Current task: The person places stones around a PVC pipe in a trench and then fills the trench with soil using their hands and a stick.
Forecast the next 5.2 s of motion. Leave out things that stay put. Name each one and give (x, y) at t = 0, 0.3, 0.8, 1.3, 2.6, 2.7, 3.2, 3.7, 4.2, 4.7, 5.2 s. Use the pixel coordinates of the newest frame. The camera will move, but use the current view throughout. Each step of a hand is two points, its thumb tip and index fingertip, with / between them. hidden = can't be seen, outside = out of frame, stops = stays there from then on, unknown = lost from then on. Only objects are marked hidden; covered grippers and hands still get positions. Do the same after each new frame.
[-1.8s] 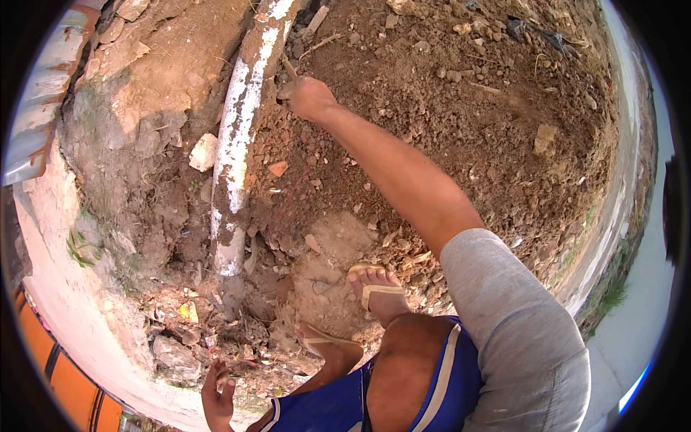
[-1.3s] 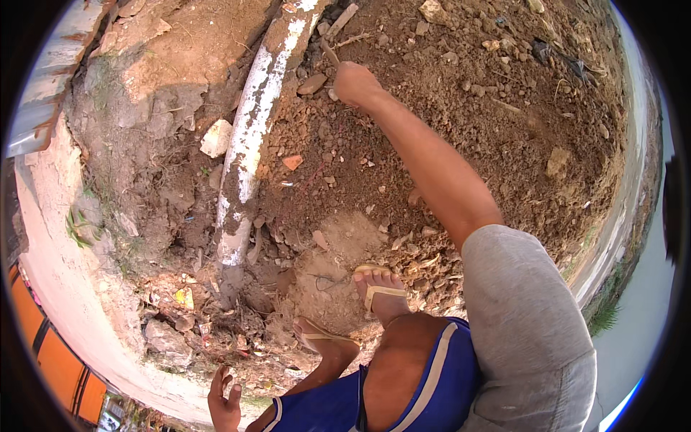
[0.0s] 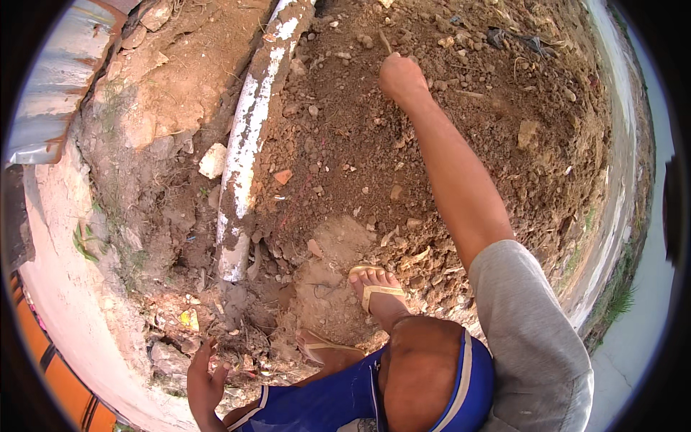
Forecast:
wooden stick: (387, 44) (315, 73) (302, 96) (299, 97) (291, 101) (273, 147) (286, 79) outside (291, 63) (310, 105) (501, 156)
left hand: (228, 368)/(212, 342) (230, 381)/(213, 357) (248, 398)/(235, 379) (251, 401)/(233, 386) unknown
right hand: (382, 67)/(390, 56) (325, 97)/(329, 90) (324, 100)/(323, 98) (320, 115)/(322, 111) (299, 135)/(304, 137) (279, 180)/(283, 179) (305, 61)/(307, 59) (327, 18)/(332, 21) (307, 79)/(312, 79) (341, 124)/(334, 110) (517, 204)/(513, 169)

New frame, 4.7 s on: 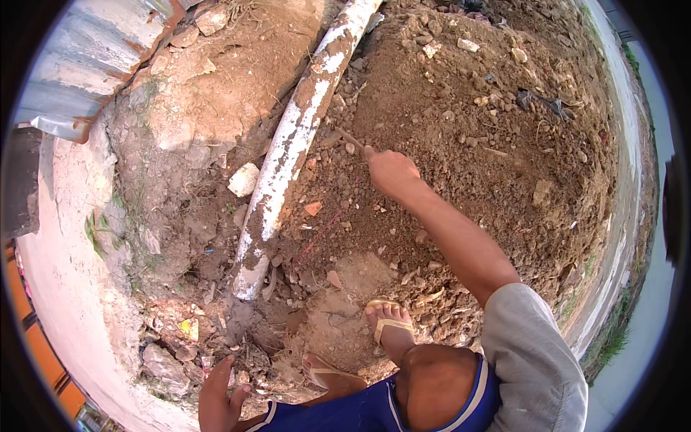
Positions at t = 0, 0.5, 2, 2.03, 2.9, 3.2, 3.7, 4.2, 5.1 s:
wooden stick: (353, 141) (518, 210) (506, 228) (508, 227) (545, 220) (545, 234) (486, 48) (548, 346) (526, 362)
small tan stone: (542, 192) (542, 192) (504, 179) (504, 180) (490, 279) (464, 304) (365, 69) stops
left hand: (239, 390)/(227, 361) (291, 402)/(282, 370) outside outside outside outside outside outside (526, 415)/(510, 410)
right hand: (380, 166)/(375, 151) (528, 254)/(527, 222) (533, 226)/(522, 203) (533, 223)/(522, 201) (547, 281)/(539, 267) (528, 310)/(531, 291) (489, 87)/(475, 129) (547, 380)/(538, 372) (586, 310)/(581, 301)

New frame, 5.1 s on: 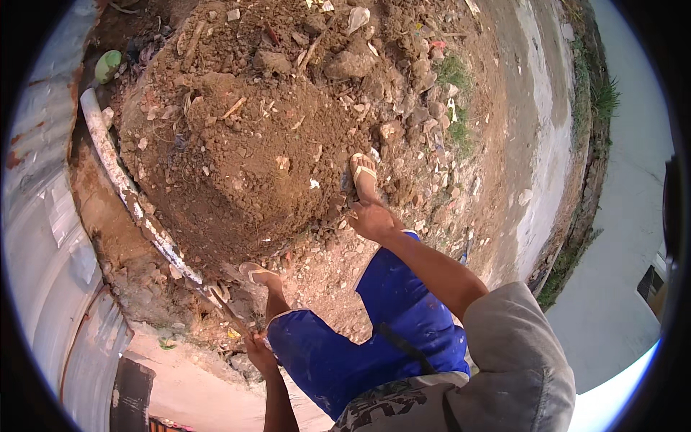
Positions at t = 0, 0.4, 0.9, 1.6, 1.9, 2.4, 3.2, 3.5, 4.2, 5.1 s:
wooden stick: (231, 314) (303, 317) (301, 307) (261, 309) (257, 313) (269, 304) (196, 223) (146, 157) (148, 187) (274, 275)
flat dark stone: hidden (397, 143) (419, 157) (220, 157) (139, 171) stops
left hand: (255, 333)/(256, 329) (315, 336)/(311, 335) (311, 331)/(308, 331) (274, 334)/(274, 333) (271, 336)/(272, 336) (281, 332)/(283, 333) (240, 271)/(242, 260) (259, 272)/(250, 262) (257, 271)/(252, 264) (263, 265)/(273, 260)
right hand: (349, 220)/(352, 205) (379, 133)/(383, 122) (409, 160)/(410, 143) (139, 272)/(131, 234) (101, 249)/(100, 207) (277, 256)/(277, 236) (221, 239)/(222, 229) (161, 164)/(165, 159) (161, 190)/(163, 180) (308, 205)/(315, 189)

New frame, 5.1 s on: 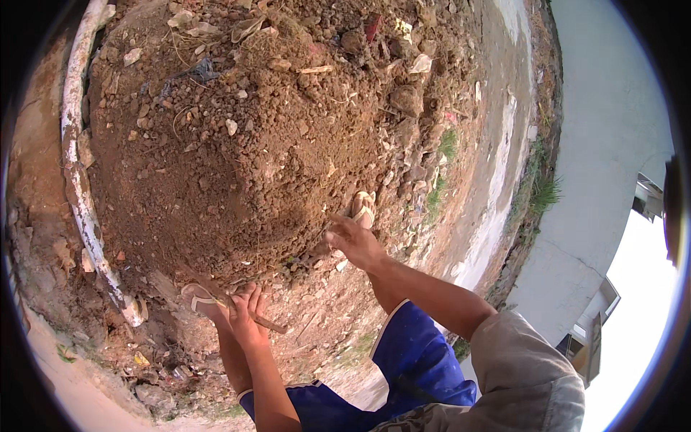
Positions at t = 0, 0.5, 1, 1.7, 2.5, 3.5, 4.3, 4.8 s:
wooden stick: (246, 313) (266, 324) (298, 345) (262, 366) (301, 298) (315, 308) (312, 343) (236, 391)
large brown stone: (407, 99) (393, 107) (342, 255) (69, 198) (102, 194) stops
angular dark brown stone: (354, 43) (354, 43) (354, 43) (354, 43) (354, 43) (354, 43) (391, 109) (233, 245)
left hand: (234, 298)/(245, 292) (274, 319)/(279, 318) (307, 346)/(316, 340) (265, 365)/(276, 355) (314, 331)/(303, 317) (338, 310)/(334, 307) (333, 346)/(333, 341) (253, 398)/(257, 387)
right hand: (331, 233)/(334, 215) (401, 94)/(401, 108) (366, 259)/(350, 253) (64, 293)/(88, 250) (334, 334)/(331, 323) (369, 124)/(372, 103) (401, 104)/(404, 88) (234, 246)/(246, 207)

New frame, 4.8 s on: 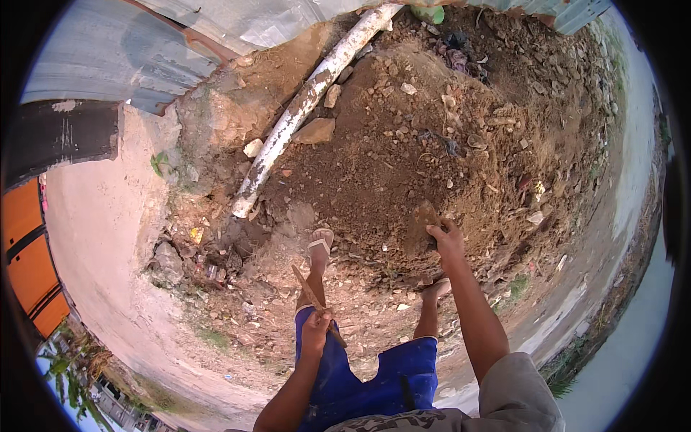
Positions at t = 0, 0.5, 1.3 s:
wooden stick: (316, 302) (303, 301) (392, 294)
left hand: (328, 313)/(330, 312) (312, 309)/(318, 306) (388, 320)/(381, 313)
right hand: (428, 228)/(436, 219) (414, 36)/(422, 50) (400, 325)/(394, 319)

